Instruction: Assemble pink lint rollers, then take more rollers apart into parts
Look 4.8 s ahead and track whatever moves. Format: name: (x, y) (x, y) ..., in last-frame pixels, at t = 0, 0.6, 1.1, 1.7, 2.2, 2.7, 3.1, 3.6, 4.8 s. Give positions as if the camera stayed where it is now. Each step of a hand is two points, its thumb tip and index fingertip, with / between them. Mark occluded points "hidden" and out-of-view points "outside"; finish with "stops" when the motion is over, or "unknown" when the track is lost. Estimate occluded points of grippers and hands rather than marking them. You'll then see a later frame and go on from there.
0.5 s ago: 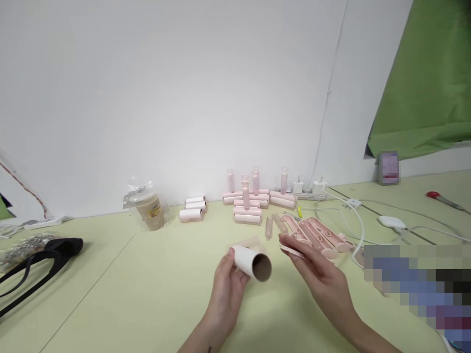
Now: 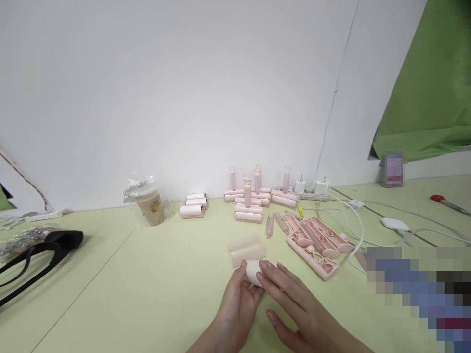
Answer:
white lint roll: (253, 273) (246, 285) (248, 287) (247, 287) (257, 297) (250, 293) (250, 311) (248, 313) (265, 264)
round pink end cap: (271, 278) (243, 310) (247, 311) (255, 315) (266, 334) hidden hidden hidden hidden
pink roller frame: (309, 260) (309, 260) (296, 244) (278, 291) (275, 303) (260, 315) (251, 338) (254, 337) (266, 247)
left hand: (249, 262)/(261, 260) (246, 263)/(257, 267) (247, 264)/(257, 266) (236, 259)/(248, 264) (249, 266)/(249, 262) (273, 324)/(261, 272) outside/(259, 306) outside/(256, 307) (247, 269)/(234, 243)
right hand: (273, 311)/(259, 277) (274, 231)/(272, 234) (289, 232)/(293, 237) (270, 252)/(258, 260) (266, 263)/(257, 268) (272, 288)/(266, 282) (278, 317)/(275, 317) (275, 316)/(273, 317) (271, 255)/(266, 243)

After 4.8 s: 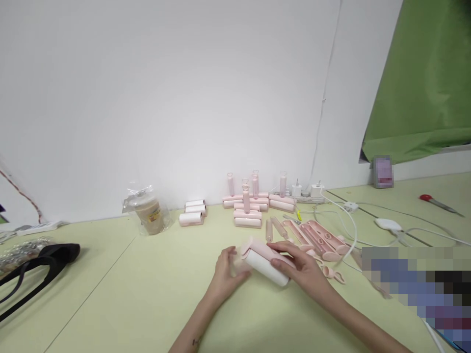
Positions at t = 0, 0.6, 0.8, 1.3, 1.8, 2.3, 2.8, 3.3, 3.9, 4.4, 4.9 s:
white lint roll: (266, 269) (267, 292) (270, 291) (270, 291) (270, 292) (269, 292) (270, 294) (272, 295) (271, 294) stops
pink roller frame: (266, 252) (264, 278) (267, 276) (268, 277) (268, 279) (267, 278) (267, 279) (276, 281) stops
translucent roller cover: (240, 261) (270, 297) stops
translucent pink handle: (269, 230) (269, 230) (269, 231) (269, 240) (268, 256) (266, 258) (264, 258) (268, 264) (266, 256) stops
pink heart-shaped loop: (336, 276) (336, 276) hidden hidden hidden hidden (331, 272) (298, 238) (266, 238) stops
left hand: (249, 275)/(235, 249) (260, 305)/(251, 274) (259, 305)/(251, 275) (259, 306)/(251, 274) (259, 306)/(251, 274) (259, 305)/(252, 275) (256, 288)/(239, 242) (276, 258)/(277, 258) (274, 262)/(276, 264) (273, 263)/(276, 260) (273, 264)/(274, 256)
right hand: (272, 259)/(266, 247) (266, 275)/(261, 267) (261, 232)/(261, 231) (268, 242)/(264, 235) (273, 267)/(268, 258) (270, 272)/(268, 261) (327, 273)/(327, 269) (284, 246)/(287, 239) (265, 245)/(255, 229) (261, 240)/(263, 255) (259, 242)/(262, 256)

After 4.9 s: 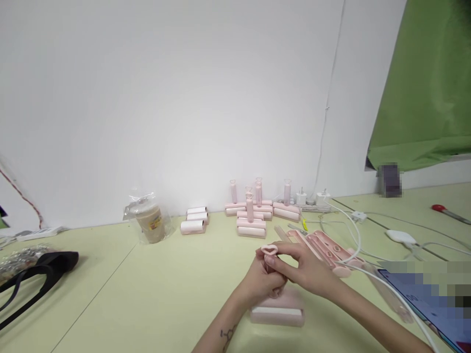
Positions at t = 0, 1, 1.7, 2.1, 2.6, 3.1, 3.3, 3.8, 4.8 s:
white lint roll: (277, 312) (276, 312) (286, 312) (285, 321) (282, 321) (285, 313) (286, 320) (288, 323) (233, 271)
pink roller frame: (281, 300) (278, 301) (290, 299) (290, 308) (286, 308) (289, 301) (290, 306) (293, 310) (231, 261)
translucent roller cover: (277, 319) (276, 319) (285, 318) (284, 329) (281, 328) (284, 319) (284, 327) (287, 331) (233, 275)
translucent pink handle: (272, 272) (273, 281) (278, 283) (276, 281) (277, 283) (276, 281) (275, 282) (279, 282) (220, 243)
pink heart-shaped loop: (270, 252) (271, 251) (276, 251) (276, 255) (274, 252) (275, 253) (274, 254) (277, 254) (217, 227)
left hand: (280, 280)/(281, 272) (270, 263)/(283, 274) (276, 252)/(275, 273) (263, 251)/(273, 281) (259, 249)/(274, 281) (273, 255)/(275, 272) (265, 261)/(273, 281) (255, 240)/(272, 278) (226, 273)/(222, 261)
right hand: (266, 257)/(268, 272) (261, 253)/(249, 270) (264, 267)/(252, 274) (262, 258)/(251, 268) (255, 255)/(237, 255) (261, 270)/(249, 269) (262, 260)/(260, 254) (272, 256)/(266, 270) (288, 295)/(281, 265)

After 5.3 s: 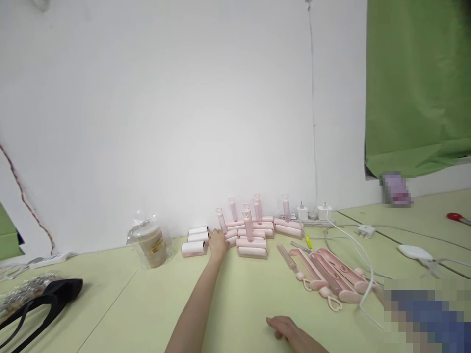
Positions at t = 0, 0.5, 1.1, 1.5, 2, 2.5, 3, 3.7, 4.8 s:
white lint roll: (193, 247) (194, 247) (298, 322) (309, 322) (302, 312) (307, 307) (307, 317) outside outside
translucent roller cover: (194, 253) (195, 253) (294, 331) (287, 308) (243, 296) (237, 295) stops
round pink end cap: hidden hidden hidden outside outside outside outside (261, 323) hidden
round pink end cap: hidden hidden hidden hidden hidden hidden hidden (292, 293) (279, 338)
left hand: (227, 237)/(222, 232) (207, 252)/(188, 245) (299, 320)/(280, 266) (299, 296)/(283, 247) (249, 312)/(236, 285) outside outside (258, 321)/(268, 316) (251, 325)/(260, 331)

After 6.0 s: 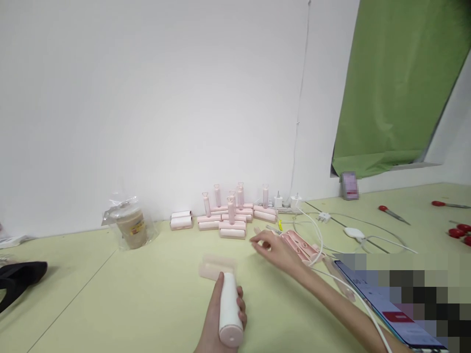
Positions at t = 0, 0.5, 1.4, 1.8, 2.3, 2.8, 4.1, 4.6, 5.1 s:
white lint roll: (230, 307) (223, 299) (234, 297) (237, 299) (239, 306) (240, 306) (230, 300) (255, 276) (243, 298)
translucent roller cover: (217, 267) (217, 267) (217, 267) (217, 267) (217, 267) (217, 267) (217, 267) (227, 279) (250, 309)
round pink end cap: (231, 335) (224, 331) (243, 322) (245, 329) (245, 339) hidden hidden hidden hidden
pink roller frame: (277, 244) (275, 240) (259, 288) (255, 299) (254, 307) (254, 315) (243, 305) (265, 274) (242, 282)
left hand: (227, 275)/(236, 285) (217, 268)/(226, 277) (222, 270)/(228, 275) (227, 271)/(234, 278) (230, 273)/(236, 274) (252, 288)/(234, 269) (249, 298)/(237, 272) (216, 285)/(211, 257) (236, 314)/(229, 286)
right hand: (255, 245)/(252, 246) (278, 235)/(281, 235) (259, 275)/(252, 256) (251, 298)/(249, 263) (244, 302)/(241, 271) (253, 297)/(241, 276) (249, 328)/(234, 297) (263, 268)/(251, 261) (249, 286)/(241, 279)

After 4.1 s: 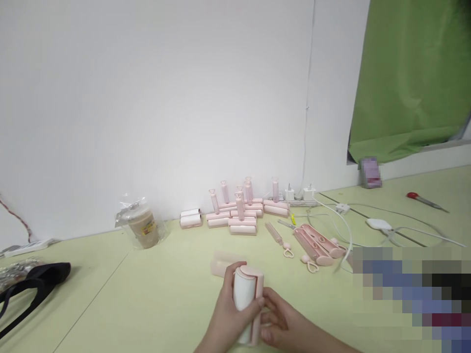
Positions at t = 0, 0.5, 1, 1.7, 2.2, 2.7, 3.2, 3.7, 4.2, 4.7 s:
white lint roll: (244, 299) (269, 274) (257, 296) (264, 302) (263, 301) (263, 300) (265, 305) (262, 305) stops
translucent roller cover: (225, 265) (240, 277) (265, 308) (265, 309) (264, 309) (264, 307) (266, 313) (264, 312) (262, 315) (261, 311)
pink roller frame: (258, 304) (280, 271) (256, 281) (262, 287) (262, 286) (261, 286) (264, 291) (261, 290) (263, 293) (266, 291)
translucent pink handle: (274, 232) (274, 232) (274, 232) (274, 232) (271, 231) (260, 252) (257, 268) (258, 269) stops
pink heart-shaped loop: (288, 251) (288, 251) (288, 251) (288, 251) (288, 251) (288, 251) (288, 252) (288, 252) (279, 238) (253, 245)
left hand: (263, 298)/(249, 269) (228, 282)/(222, 255) (251, 313)/(242, 284) (249, 315)/(242, 284) (248, 318)/(242, 285) (251, 319)/(242, 285) (253, 319)/(243, 286) (249, 331)/(231, 266) (270, 261)/(269, 249) (254, 270)/(264, 270)
right hand: (265, 330)/(247, 295) (277, 266)/(264, 257) (263, 284)/(254, 277) (275, 232)/(276, 227) (267, 226)/(268, 220) (258, 249)/(259, 243) (260, 279)/(261, 271) (289, 252)/(279, 252) (280, 232)/(274, 240) (249, 245)/(246, 247)

